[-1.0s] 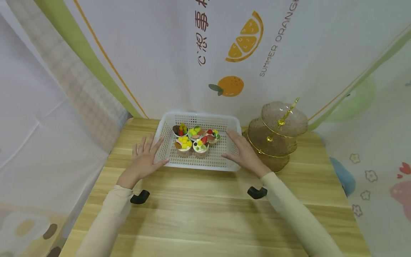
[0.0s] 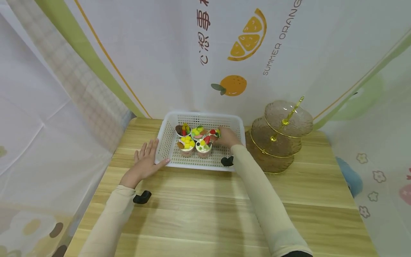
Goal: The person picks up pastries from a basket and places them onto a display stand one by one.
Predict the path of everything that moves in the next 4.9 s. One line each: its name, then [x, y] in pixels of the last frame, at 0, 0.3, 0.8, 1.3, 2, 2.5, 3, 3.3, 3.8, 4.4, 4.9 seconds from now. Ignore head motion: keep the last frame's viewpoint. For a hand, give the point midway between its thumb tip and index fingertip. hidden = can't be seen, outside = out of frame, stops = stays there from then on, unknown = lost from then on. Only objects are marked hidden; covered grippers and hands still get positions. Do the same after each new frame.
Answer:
cream cupcake with strawberry and pink wafer: [215, 135] [215, 135] [219, 126] [223, 127] [276, 132] [294, 122] stops
right hand: [212, 137] [213, 138] [215, 128] [218, 128] [274, 132] [293, 123] [290, 125] [291, 125] [294, 124] [308, 126] [259, 152]

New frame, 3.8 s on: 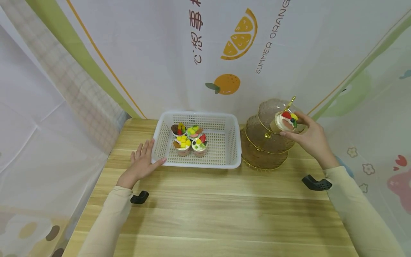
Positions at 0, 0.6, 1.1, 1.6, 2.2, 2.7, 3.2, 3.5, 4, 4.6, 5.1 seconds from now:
cupcake with yellow and green fruit and wafers: [195, 132] [195, 132] [195, 132] [195, 132] [195, 132] [194, 131] [195, 132] [196, 132] [198, 122] [199, 120] [216, 126]
right hand: [286, 121] [300, 123] [253, 148] [210, 125] [199, 125] [197, 130] [196, 132] [197, 131] [195, 124] [196, 121] [213, 128]

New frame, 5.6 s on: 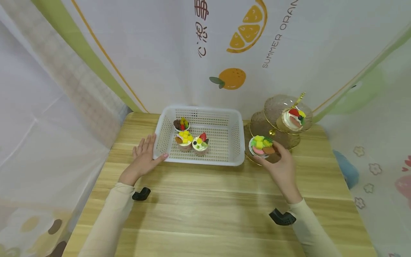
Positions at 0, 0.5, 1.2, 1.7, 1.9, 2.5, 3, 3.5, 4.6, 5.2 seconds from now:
cupcake with yellow and green fruit and wafers: [261, 146] [272, 139] [270, 132] [267, 130] stops
right hand: [259, 149] [268, 144] [263, 137] [260, 135] [260, 135] [261, 136] [261, 137] [266, 141] [187, 119] [182, 125]

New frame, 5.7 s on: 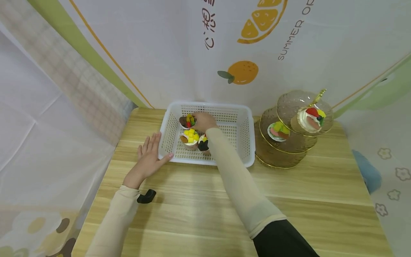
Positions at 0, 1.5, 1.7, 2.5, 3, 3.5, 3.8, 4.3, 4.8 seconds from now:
chocolate cupcake with mixed fruit: [188, 121] [203, 118] [213, 122] [272, 153] [309, 154] [317, 147] [315, 143] [311, 138] [308, 136]
right hand: [187, 122] [202, 119] [212, 123] [272, 154] [308, 155] [317, 147] [315, 142] [310, 138] [306, 135]

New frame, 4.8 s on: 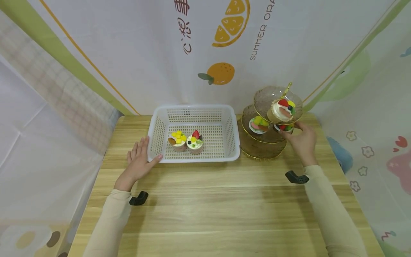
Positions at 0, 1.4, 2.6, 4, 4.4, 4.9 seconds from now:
right hand: [283, 127] [282, 129] [223, 138] [195, 141] stops

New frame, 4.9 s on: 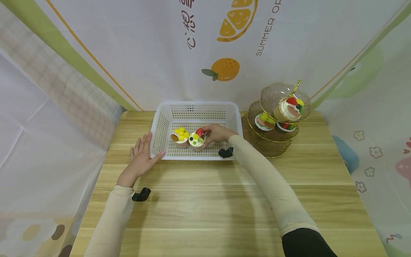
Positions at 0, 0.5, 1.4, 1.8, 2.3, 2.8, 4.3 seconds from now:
cream cupcake with strawberry, kiwi and blueberry: [197, 139] [199, 132] [224, 129] [253, 143] [263, 150] [258, 146] [258, 139]
right hand: [196, 141] [198, 131] [223, 130] [251, 146] [260, 153] [257, 148] [256, 143]

